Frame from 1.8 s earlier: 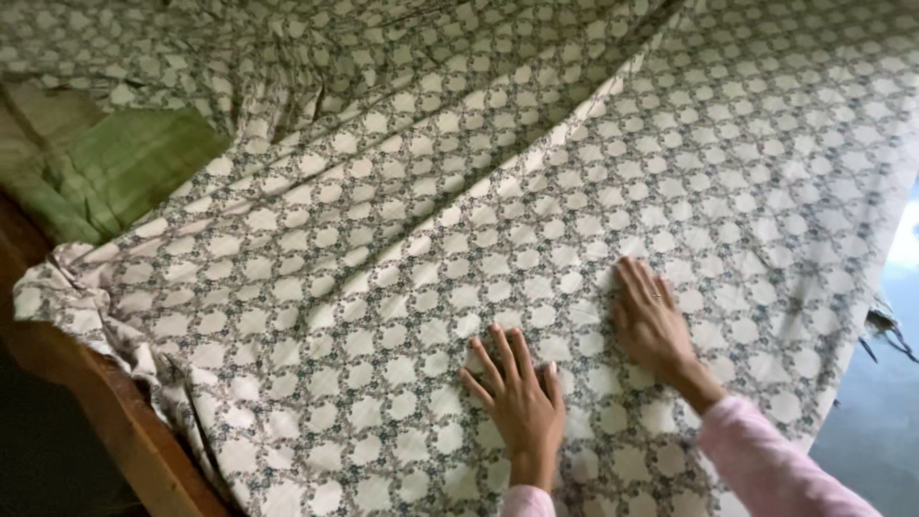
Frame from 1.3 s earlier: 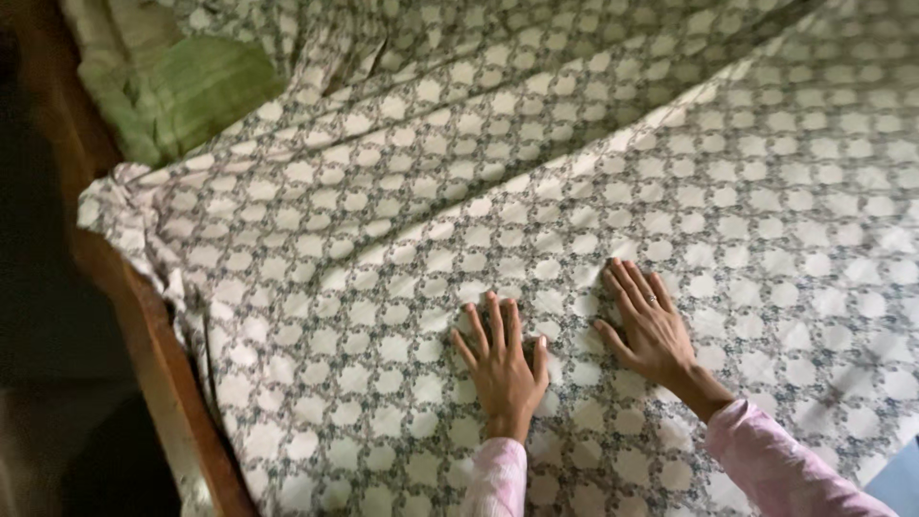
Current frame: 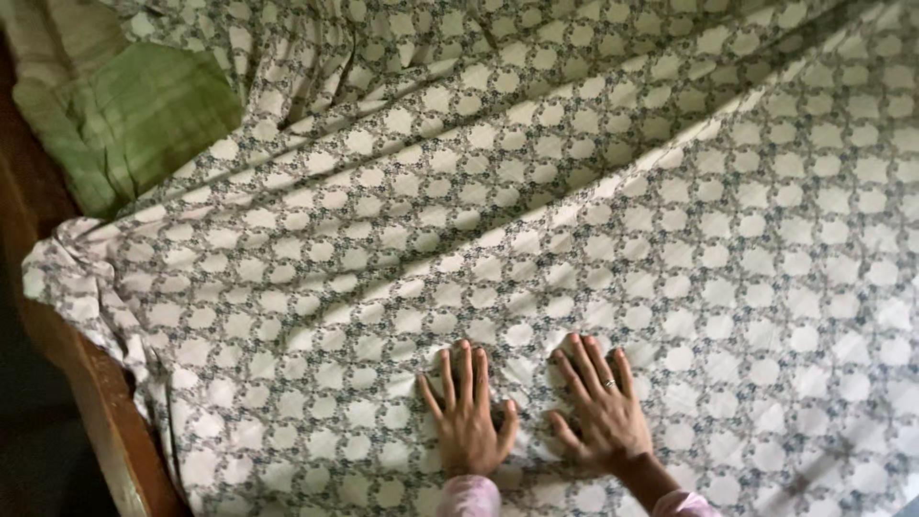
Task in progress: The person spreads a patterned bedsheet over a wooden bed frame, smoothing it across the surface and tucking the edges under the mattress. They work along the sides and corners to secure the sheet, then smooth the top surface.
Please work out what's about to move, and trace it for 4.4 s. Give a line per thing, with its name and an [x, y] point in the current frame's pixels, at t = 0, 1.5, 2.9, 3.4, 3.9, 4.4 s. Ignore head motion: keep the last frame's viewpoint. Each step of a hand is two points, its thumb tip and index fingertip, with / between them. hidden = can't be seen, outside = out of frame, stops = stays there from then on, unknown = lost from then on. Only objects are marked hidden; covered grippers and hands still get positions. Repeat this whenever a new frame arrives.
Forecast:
patterned bedsheet: [503, 215] [503, 215] [503, 215] [537, 91] [514, 89] [494, 98]
left hand: [508, 396]/[476, 348] [432, 246]/[404, 186] [321, 104]/[316, 76] [334, 130]/[324, 103] [394, 146]/[384, 125] [330, 102]/[322, 93]
right hand: [550, 413]/[563, 347] [523, 287]/[488, 196] [670, 266]/[717, 218] [537, 163]/[547, 154] [513, 109]/[514, 146] [482, 103]/[486, 121]

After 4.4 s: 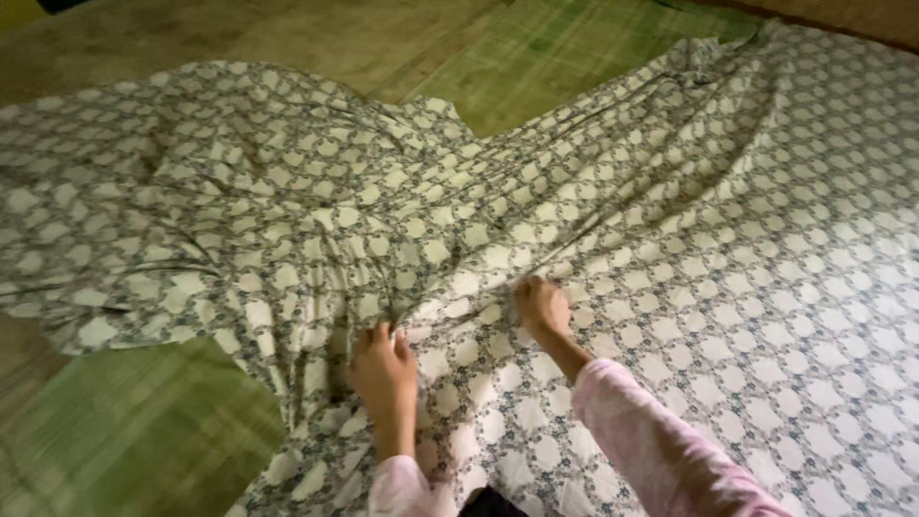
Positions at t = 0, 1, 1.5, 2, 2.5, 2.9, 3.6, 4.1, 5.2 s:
patterned bedsheet: [488, 266] [460, 275] [408, 266] [373, 281] [357, 316] [353, 335] [269, 240] stops
left hand: [401, 332]/[386, 324] [176, 308]/[155, 293] [158, 236]/[91, 227] [159, 399]/[82, 405] outside outside [611, 477]/[591, 423] [615, 482]/[600, 434] [549, 450]/[525, 426]
right hand: [523, 281]/[525, 294] [453, 333]/[441, 292] [366, 265]/[360, 186] [367, 241]/[376, 232] [330, 243]/[334, 225] [308, 335]/[319, 284] outside/[735, 464] outside/[863, 511] unknown

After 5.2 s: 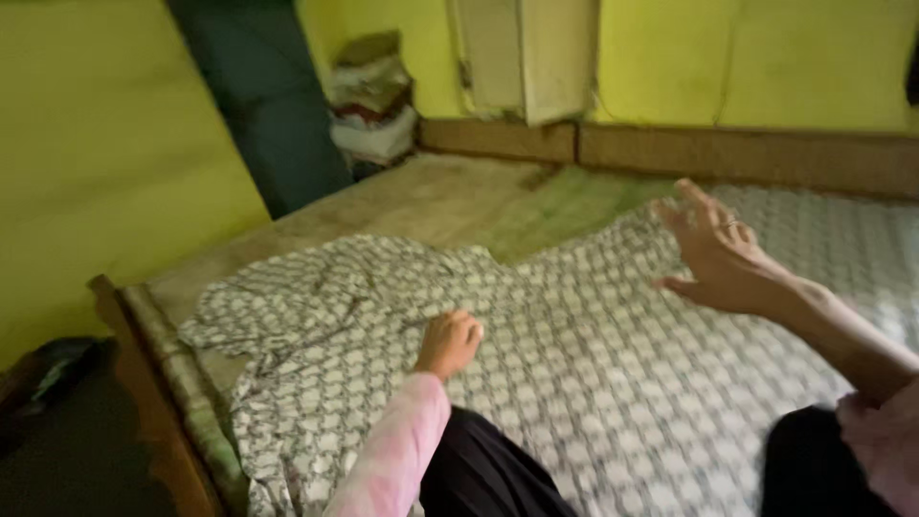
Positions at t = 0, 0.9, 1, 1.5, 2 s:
left hand: [480, 328]/[476, 328] [231, 425]/[222, 414] [226, 416]/[217, 405] [262, 363]/[261, 358] [293, 362]/[263, 363]
right hand: [658, 286]/[657, 208] [395, 326]/[361, 280] [389, 318]/[355, 277] [369, 287]/[346, 277] [360, 320]/[340, 315]

